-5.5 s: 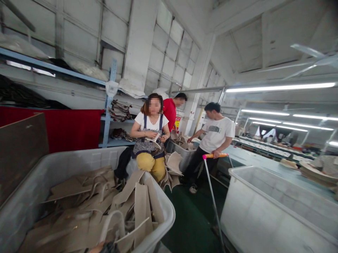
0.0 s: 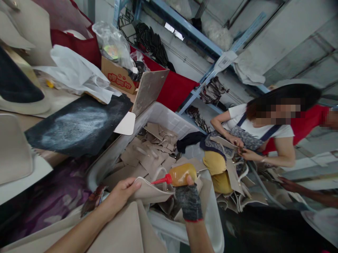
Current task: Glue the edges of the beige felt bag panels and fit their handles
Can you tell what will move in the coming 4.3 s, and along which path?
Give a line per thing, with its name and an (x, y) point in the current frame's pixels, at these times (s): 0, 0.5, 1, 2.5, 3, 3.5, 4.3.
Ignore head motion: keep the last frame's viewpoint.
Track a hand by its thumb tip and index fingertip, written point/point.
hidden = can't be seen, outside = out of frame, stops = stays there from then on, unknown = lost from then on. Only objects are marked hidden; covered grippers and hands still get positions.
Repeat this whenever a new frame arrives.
amber glue bottle with red nozzle: (181, 175) (184, 179) (184, 182) hidden (188, 184) (183, 182) (186, 182)
right hand: (189, 175)/(181, 175) (191, 182)/(193, 173) (188, 187)/(200, 172) unknown

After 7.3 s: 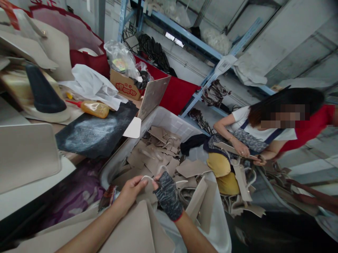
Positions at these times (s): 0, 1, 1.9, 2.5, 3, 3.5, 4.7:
beige felt bag panel with handle: (151, 190) (155, 192) (160, 165) (115, 88) (125, 97) stops
beige felt bag panel: (160, 235) (160, 235) (160, 235) (160, 235) (152, 232) outside (157, 226)
left hand: (150, 181)/(151, 183) (150, 181)/(151, 184) (137, 177)/(136, 169) (147, 191)/(145, 191) (117, 198)/(109, 183) (94, 246)/(81, 215) (122, 219)/(111, 209)
right hand: (156, 180)/(155, 181) (163, 185)/(161, 185) (183, 154)/(180, 152) (137, 75)/(134, 86) (155, 192)/(147, 200) (153, 248)/(136, 224) (176, 216)/(173, 220)

